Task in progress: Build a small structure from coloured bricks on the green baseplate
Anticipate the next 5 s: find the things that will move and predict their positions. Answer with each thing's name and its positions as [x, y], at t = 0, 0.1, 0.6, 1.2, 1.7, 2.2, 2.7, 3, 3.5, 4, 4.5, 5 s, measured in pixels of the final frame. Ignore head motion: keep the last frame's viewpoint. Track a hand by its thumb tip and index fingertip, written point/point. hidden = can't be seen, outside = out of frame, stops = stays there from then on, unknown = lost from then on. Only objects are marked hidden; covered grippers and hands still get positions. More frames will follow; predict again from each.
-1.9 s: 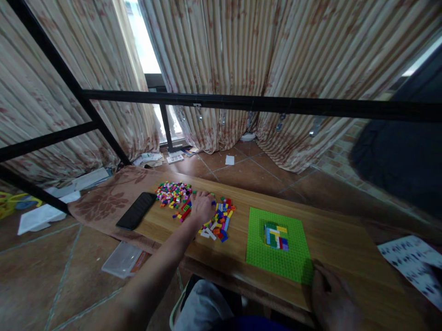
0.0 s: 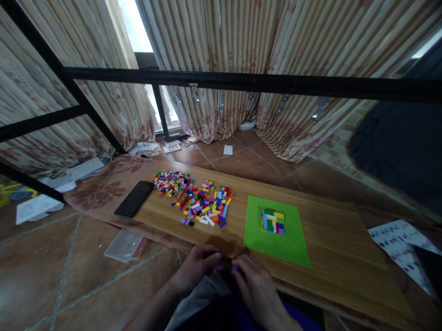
blue brick: [220, 261] [214, 253] [207, 241] [233, 241] [281, 229] [275, 225] [274, 228] [271, 227] [272, 228] stops
light purple small brick: [234, 268] [234, 255] [225, 222] [232, 220] stops
left hand: [224, 255]/[224, 261] [218, 250]/[219, 253] [213, 246]/[210, 241] [238, 246]/[236, 241] [260, 230]/[259, 225] [269, 219]/[262, 209] [272, 222]/[261, 210] [272, 224]/[261, 211] [271, 224]/[263, 212] [273, 217]/[263, 214] [272, 218]/[263, 208] [269, 215]/[262, 207]
right hand: [236, 268]/[231, 269] [236, 258]/[230, 255] [229, 224]/[223, 220] [238, 255]/[232, 238] [282, 236]/[281, 225] [278, 231]/[276, 219] [280, 234]/[277, 223] [281, 238]/[275, 227] [287, 241]/[279, 226] [295, 246]/[285, 231] [282, 248]/[275, 230] [295, 251]/[287, 232]

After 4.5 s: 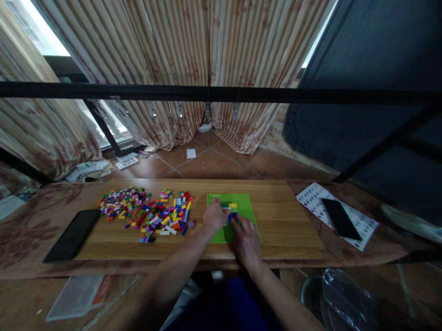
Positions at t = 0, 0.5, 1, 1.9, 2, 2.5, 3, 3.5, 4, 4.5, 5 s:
dark purple small brick: hidden hidden hidden hidden hidden hidden hidden [187, 239] [182, 233] [178, 231] [178, 231]
left hand: [228, 211]/[221, 204] [223, 209]/[218, 204] [158, 254]/[161, 246] [150, 237]/[150, 231] [146, 236]/[149, 234] [149, 232]/[150, 230] [169, 261]/[174, 267] [145, 253]/[138, 240] [158, 247]/[154, 233] [157, 241]/[152, 230] [139, 213]/[148, 206]
right hand: [240, 235]/[232, 221] [248, 234]/[239, 219] [209, 249]/[203, 240] [179, 237]/[171, 234] [178, 238]/[172, 234] [176, 245]/[168, 242] [171, 268]/[164, 258] [183, 242]/[183, 236] [180, 235]/[178, 229] [182, 238]/[181, 231] [183, 237]/[180, 233]

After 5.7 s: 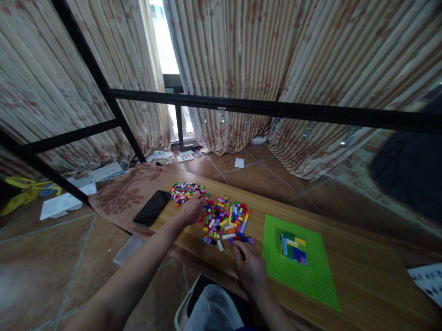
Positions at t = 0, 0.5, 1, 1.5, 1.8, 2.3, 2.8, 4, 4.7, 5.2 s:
blue brick: hidden [226, 235] [273, 273] [304, 253] [310, 256] [338, 277] [344, 284] stops
left hand: [204, 210]/[207, 209] [227, 235]/[226, 239] [274, 274]/[273, 281] [282, 245]/[280, 234] [288, 243]/[286, 231] [249, 258]/[252, 246] [230, 242]/[231, 233] [228, 239]/[231, 233] [218, 252]/[218, 237] [218, 248]/[218, 234]
right hand: [237, 248]/[232, 244] [239, 252]/[237, 239] [276, 282]/[274, 265] [307, 260]/[306, 247] [312, 263]/[311, 249] [338, 285]/[340, 274] [340, 291]/[347, 276] [343, 292]/[347, 278] [356, 296]/[360, 286] [248, 254]/[243, 245]

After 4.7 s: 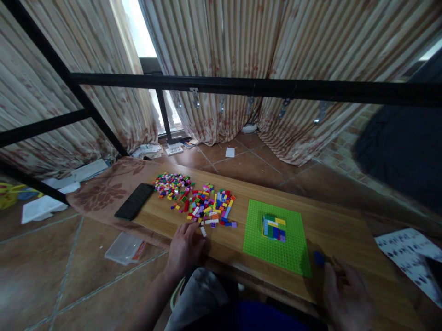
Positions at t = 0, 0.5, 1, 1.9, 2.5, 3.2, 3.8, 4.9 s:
thin white brick: hidden hidden hidden hidden [203, 221] [285, 230] [281, 230] [277, 230]
left hand: [201, 238]/[201, 224] [201, 235]/[201, 221] [191, 230]/[187, 214] [194, 213]/[193, 209] [207, 221]/[209, 220] [262, 226]/[264, 219] [266, 225]/[265, 216] [274, 225]/[265, 214]
right hand: [325, 265]/[330, 256] [230, 237]/[225, 230] [218, 229]/[214, 222] [217, 234]/[211, 229] [227, 232]/[224, 224] [291, 235]/[288, 233] [285, 237]/[279, 233] [283, 238]/[276, 233]

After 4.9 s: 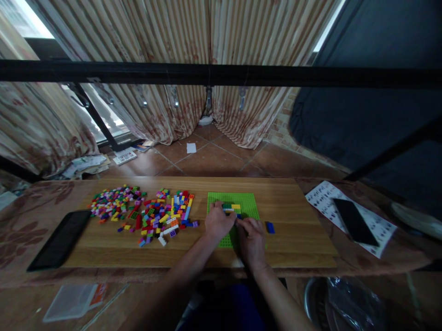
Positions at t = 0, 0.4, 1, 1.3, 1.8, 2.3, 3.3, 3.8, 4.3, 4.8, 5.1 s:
blue brick: [270, 227] [270, 226] [270, 225] [268, 222] [240, 216] stops
left hand: [232, 213]/[223, 205] [231, 210]/[225, 207] [236, 218]/[225, 206] [235, 216]/[225, 205] [226, 212]/[223, 204] [227, 212]/[224, 205] [238, 216]/[224, 205] [205, 232]/[209, 224] [189, 247]/[199, 239] [186, 244]/[195, 239] [189, 242]/[196, 235]
right hand: [239, 224]/[234, 221] [262, 230]/[258, 221] [270, 228]/[271, 221] [269, 225]/[268, 219] [240, 219]/[241, 214] [243, 218]/[240, 215] [240, 217]/[241, 219] [259, 231]/[259, 222] [255, 234]/[256, 225] [253, 233]/[257, 224] [252, 231]/[256, 221]

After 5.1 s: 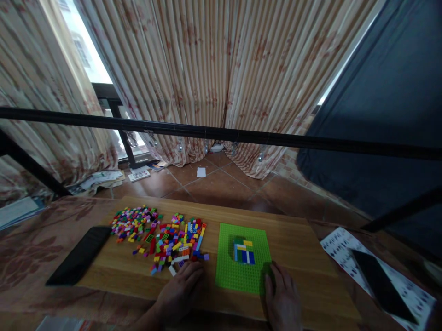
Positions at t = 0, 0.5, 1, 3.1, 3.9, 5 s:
left hand: [200, 281]/[207, 274] [200, 286]/[209, 276] [201, 287]/[208, 278] [45, 312]/[66, 290] [239, 289]/[238, 268] [231, 295]/[233, 272]
right hand: [267, 278]/[270, 265] [268, 278]/[270, 265] [268, 281]/[267, 270] [274, 286]/[274, 274] [266, 252]/[263, 245] [243, 273]/[244, 244]

